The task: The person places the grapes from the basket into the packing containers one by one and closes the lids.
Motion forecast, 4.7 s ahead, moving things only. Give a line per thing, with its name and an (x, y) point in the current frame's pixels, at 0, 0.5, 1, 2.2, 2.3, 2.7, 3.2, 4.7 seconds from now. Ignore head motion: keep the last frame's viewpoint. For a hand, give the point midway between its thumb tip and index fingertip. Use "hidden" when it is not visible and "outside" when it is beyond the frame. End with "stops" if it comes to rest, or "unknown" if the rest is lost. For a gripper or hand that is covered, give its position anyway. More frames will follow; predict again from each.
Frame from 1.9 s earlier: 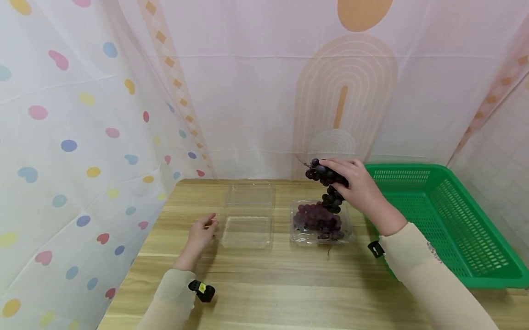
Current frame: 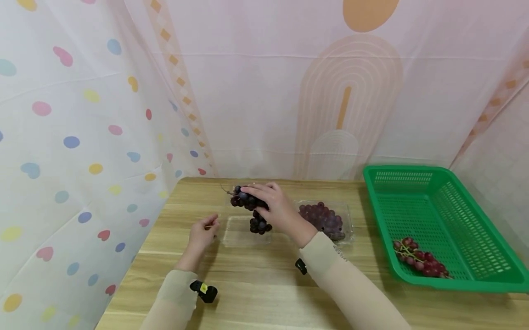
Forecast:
dark purple grape bunch: (251, 204) (250, 214) (245, 218) (243, 224) stops
right hand: (237, 198) (234, 205) (230, 210) (228, 215) (229, 215) (235, 216) (235, 217) (238, 220)

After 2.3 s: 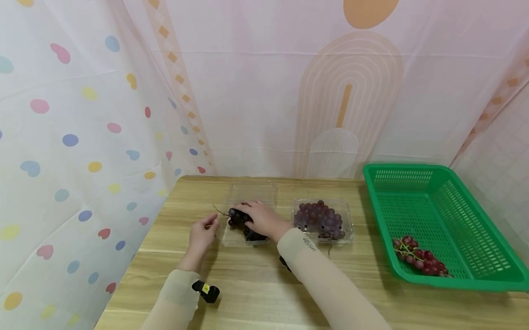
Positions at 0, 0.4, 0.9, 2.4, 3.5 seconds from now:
right hand: (228, 214) (235, 215) (235, 216) (238, 218) unknown

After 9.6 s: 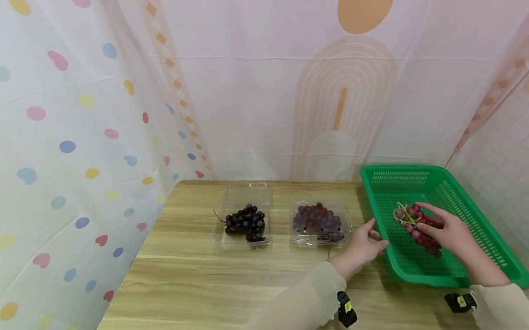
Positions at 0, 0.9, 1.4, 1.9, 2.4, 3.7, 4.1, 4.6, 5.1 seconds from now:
red grape bunch: (418, 228) (408, 214) (400, 208) (372, 201) (337, 196) (266, 207) (245, 214) (232, 220) (228, 227)
left hand: (367, 228) (337, 220) (283, 200) (223, 199) (191, 210) (201, 224) stops
right hand: (400, 211) (391, 198) (382, 192) (359, 188) (324, 189) (254, 200) (236, 208) (222, 214) (216, 221)

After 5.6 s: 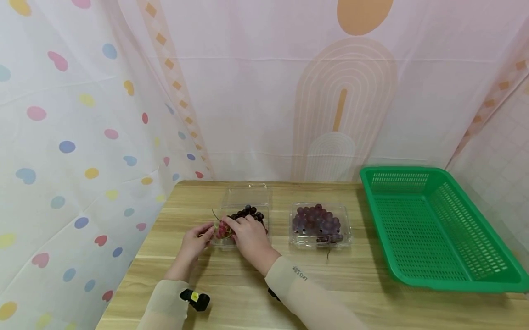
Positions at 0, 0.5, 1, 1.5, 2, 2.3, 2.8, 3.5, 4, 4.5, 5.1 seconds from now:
red grape bunch: (225, 230) (225, 235) (226, 237) (236, 236) stops
right hand: (215, 226) (214, 228) (217, 233) (234, 231) (234, 233) (234, 229) (246, 208) (260, 196) (263, 194) (261, 188) (261, 184)

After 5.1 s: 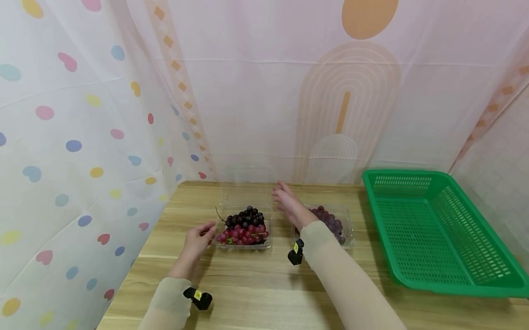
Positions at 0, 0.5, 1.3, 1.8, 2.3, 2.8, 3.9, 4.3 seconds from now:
clear plastic clamshell container: (246, 218) (246, 218) (244, 220) (243, 221) (243, 225) stops
right hand: (263, 185) (258, 183) (258, 186) (255, 199) (254, 217) (254, 218) (250, 242) (249, 245)

